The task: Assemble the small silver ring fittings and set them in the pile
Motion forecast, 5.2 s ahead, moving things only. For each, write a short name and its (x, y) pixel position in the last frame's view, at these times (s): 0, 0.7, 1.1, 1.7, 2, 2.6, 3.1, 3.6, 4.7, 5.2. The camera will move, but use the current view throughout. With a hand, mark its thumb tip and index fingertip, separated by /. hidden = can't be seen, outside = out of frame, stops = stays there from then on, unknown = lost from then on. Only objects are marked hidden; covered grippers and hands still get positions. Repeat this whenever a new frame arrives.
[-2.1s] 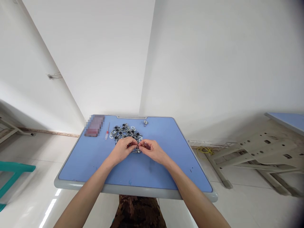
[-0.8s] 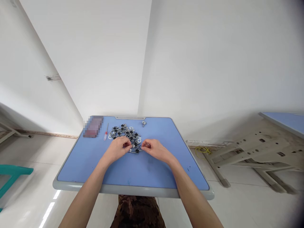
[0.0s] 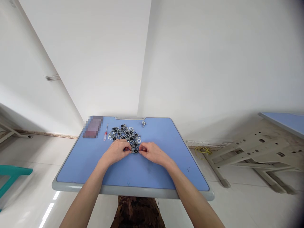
small silver ring fitting: (143, 124) (143, 124) (143, 124) (143, 123) (144, 125) (138, 159) (133, 157) (135, 155) stops
left hand: (130, 151)/(131, 152) (130, 147)/(129, 147) (130, 146)/(131, 148) (127, 137)/(128, 140) (124, 135)/(126, 138) (130, 144)/(134, 144) (134, 152)/(134, 150) (136, 160)/(134, 155) (135, 157)/(133, 154) (136, 156)/(134, 154)
right hand: (142, 151)/(141, 153) (139, 146)/(139, 146) (142, 144)/(142, 144) (147, 125)/(144, 121) (146, 124)/(144, 125) (141, 157)/(141, 158) (146, 137)/(142, 138) (145, 136)/(146, 137) (140, 143)/(136, 144) (139, 142)/(136, 145)

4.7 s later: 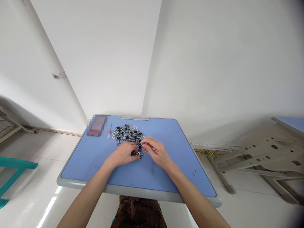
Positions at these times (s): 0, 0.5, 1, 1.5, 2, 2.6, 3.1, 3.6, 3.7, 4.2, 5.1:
left hand: (139, 157)/(137, 155) (139, 157)/(137, 155) (139, 158)/(138, 156) (139, 157)/(137, 154) (139, 157)/(137, 155) (139, 157)/(137, 154) (139, 156)/(137, 154) (139, 156)/(137, 154) (137, 156)/(138, 153) (135, 155)/(139, 152) (133, 154)/(137, 150)
right hand: (144, 144)/(140, 145) (143, 143)/(141, 145) (145, 142)/(139, 139) (143, 143)/(140, 139) (144, 143)/(136, 137) (144, 142)/(141, 133) (143, 142)/(139, 135) stops

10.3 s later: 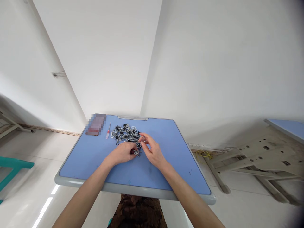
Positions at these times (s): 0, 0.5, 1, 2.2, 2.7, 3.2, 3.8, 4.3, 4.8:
right hand: (143, 142)/(139, 135) (139, 146)/(136, 139) (138, 148)/(132, 140) (139, 145)/(135, 141) (140, 145)/(136, 139) (141, 145)/(136, 138) (139, 145)/(134, 138) stops

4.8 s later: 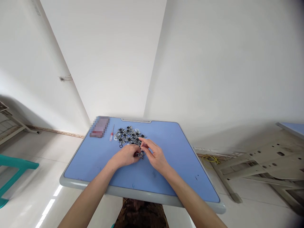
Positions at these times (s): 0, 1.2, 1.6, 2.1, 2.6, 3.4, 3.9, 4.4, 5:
right hand: (144, 147)/(139, 139) (144, 147)/(139, 140) (144, 147)/(140, 139) (144, 148)/(141, 143) (142, 149)/(138, 143) (148, 144)/(145, 138) (144, 149)/(141, 144) stops

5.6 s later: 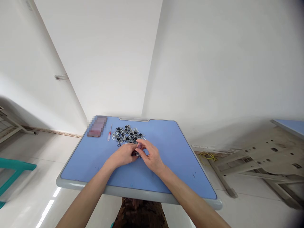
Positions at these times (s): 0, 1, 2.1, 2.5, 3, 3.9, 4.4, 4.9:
left hand: (136, 154)/(139, 154) (135, 155)/(139, 154) (135, 154)/(137, 154) (135, 155)/(139, 152) (135, 152)/(137, 154) (134, 152)/(135, 153) (132, 150)/(133, 151) (133, 149)/(134, 151)
right hand: (139, 149)/(136, 141) (143, 145)/(141, 137) (141, 146)/(138, 140) (148, 141)/(145, 139) (143, 152)/(140, 153) (145, 147)/(142, 149) (147, 149)/(144, 150) (142, 153)/(137, 153)

